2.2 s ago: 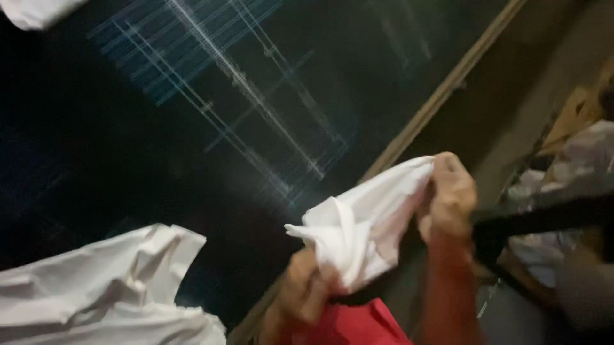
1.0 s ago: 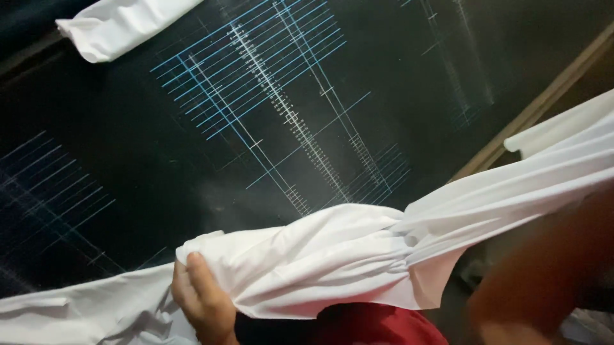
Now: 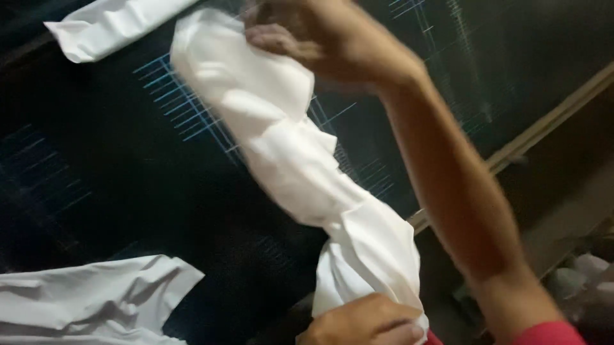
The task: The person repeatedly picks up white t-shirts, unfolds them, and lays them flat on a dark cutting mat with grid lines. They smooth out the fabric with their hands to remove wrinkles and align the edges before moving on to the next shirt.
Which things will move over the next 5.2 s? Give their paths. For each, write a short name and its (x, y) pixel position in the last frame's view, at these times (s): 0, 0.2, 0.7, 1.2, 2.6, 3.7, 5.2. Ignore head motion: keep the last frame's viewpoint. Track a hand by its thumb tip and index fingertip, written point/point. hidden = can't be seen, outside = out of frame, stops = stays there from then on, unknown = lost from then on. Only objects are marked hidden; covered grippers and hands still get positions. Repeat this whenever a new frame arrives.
white t-shirt panel: (301, 157) (236, 156) (236, 156) (236, 156) (236, 156) hidden hidden
white t-shirt panel: hidden hidden hidden hidden (404, 73) (207, 303) (207, 303)
white t-shirt panel: (369, 273) (354, 259) (389, 224) (416, 208) (384, 259) (420, 214) (424, 217)
left hand: (424, 328)/(412, 342) (442, 321)/(409, 334) (421, 222)/(437, 223) (427, 209)/(425, 223) (404, 274)/(379, 302) (436, 223)/(448, 226) (434, 212)/(431, 211)

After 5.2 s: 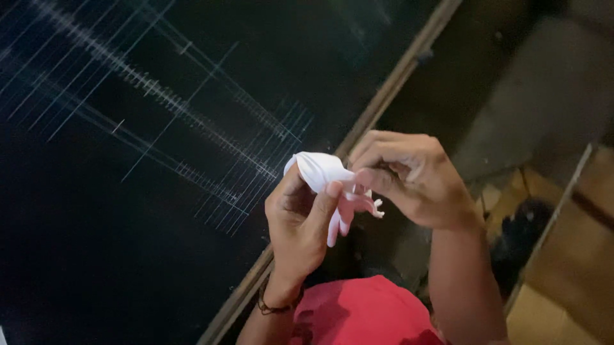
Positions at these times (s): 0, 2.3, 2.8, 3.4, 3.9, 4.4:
white t-shirt panel: hidden hidden (248, 64) outside stops
white t-shirt panel: (331, 187) (341, 218) (359, 237) (394, 276) (325, 228) (252, 238)
left hand: (339, 181)/(343, 177) (397, 283)/(359, 296) unknown

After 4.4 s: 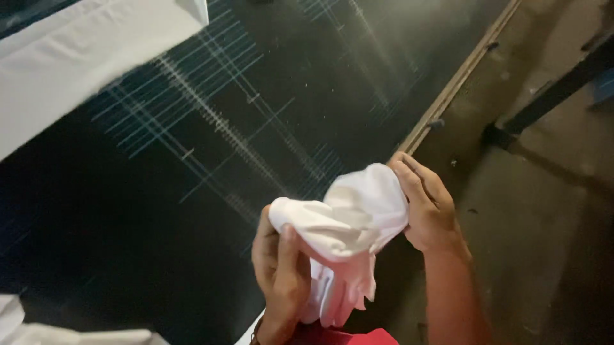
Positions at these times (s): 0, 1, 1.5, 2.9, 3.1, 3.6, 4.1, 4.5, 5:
white t-shirt panel: (365, 206) (347, 84) (375, 41) outside outside outside hidden hidden hidden
white t-shirt panel: hidden hidden hidden hidden hidden (137, 251) (176, 242) (167, 253) (167, 253)
white t-shirt panel: (312, 249) (323, 201) (356, 191) (225, 333) outside (300, 305) (358, 208) (378, 217) (440, 135)
left hand: (286, 227)/(303, 216) (321, 207)/(322, 221) (372, 222)/(361, 195) (255, 314)/(255, 328) (193, 313)/(204, 333) outside (125, 221)/(135, 229) (359, 209)/(362, 195) (357, 95)/(353, 97)
right hand: (392, 168)/(395, 190) (376, 45)/(384, 43) outside (258, 320)/(278, 309) (304, 325)/(307, 325) (455, 263)/(444, 254) (458, 176)/(441, 161) (383, 206)/(381, 210) (510, 81)/(493, 84)

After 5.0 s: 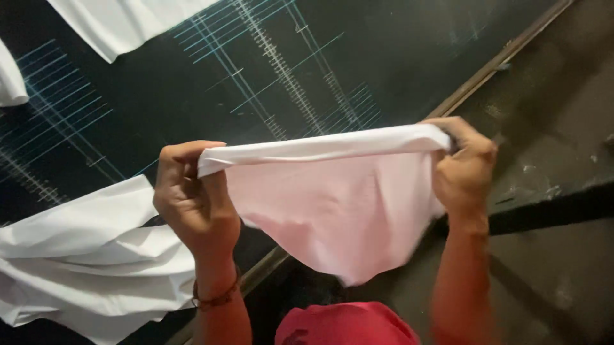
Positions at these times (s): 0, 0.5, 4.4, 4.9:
white t-shirt panel: (331, 196) (414, 90) (222, 8) (233, 49)
left hand: (215, 155)/(220, 153) (306, 85)/(301, 89) outside (268, 139)/(259, 127)
right hand: (431, 135)/(419, 133) outside outside (332, 75)/(338, 64)

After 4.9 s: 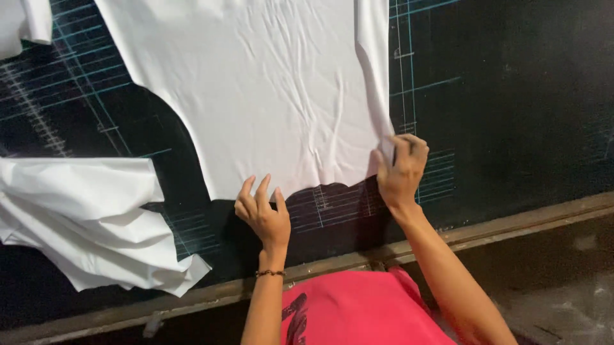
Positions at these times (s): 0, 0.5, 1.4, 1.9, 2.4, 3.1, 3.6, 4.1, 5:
white t-shirt panel: (273, 86) (276, 88) (275, 96) (274, 91) (274, 62) (278, 90) (285, 96) (280, 90) (278, 87)
left hand: (276, 189)/(269, 177) (230, 198)/(205, 196) (221, 203)/(207, 205) (254, 199)/(235, 193) (255, 196)/(239, 184) (260, 198)/(241, 187) (272, 209)/(250, 196) (278, 213)/(254, 202) (275, 212)/(271, 208)
right hand: (376, 148)/(389, 139) (406, 161)/(410, 160) (398, 168)/(403, 166) (385, 176)/(376, 168) (405, 58)/(440, 30) (375, 158)/(410, 144) (375, 184)/(385, 173) (374, 192)/(385, 180) (376, 192)/(380, 188)

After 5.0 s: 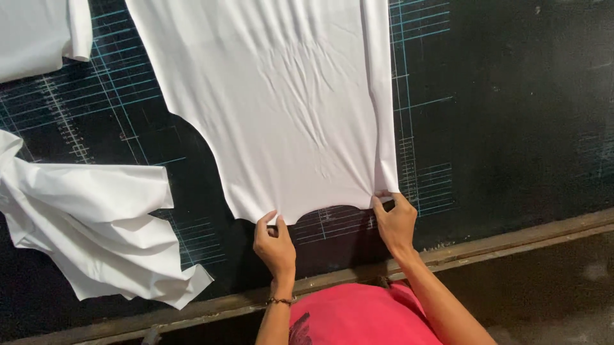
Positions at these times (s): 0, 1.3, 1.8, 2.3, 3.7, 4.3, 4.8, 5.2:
white t-shirt panel: (283, 101) (291, 93) (284, 100) (287, 108) (284, 110) (284, 104) (293, 109) (291, 104)
left hand: (277, 217)/(274, 213) (277, 212)/(264, 200) (243, 218)/(240, 221) (267, 216)/(261, 209) (336, 214)/(329, 188) (295, 223)/(283, 201) (283, 234)/(277, 211) (288, 238)/(282, 214)
right hand: (374, 199)/(378, 195) (405, 156)/(423, 149) (406, 180)/(410, 181) (385, 193)/(386, 189) (379, 201)/(391, 177) (373, 91)/(394, 56) (361, 186)/(372, 158) (350, 180)/(363, 155)

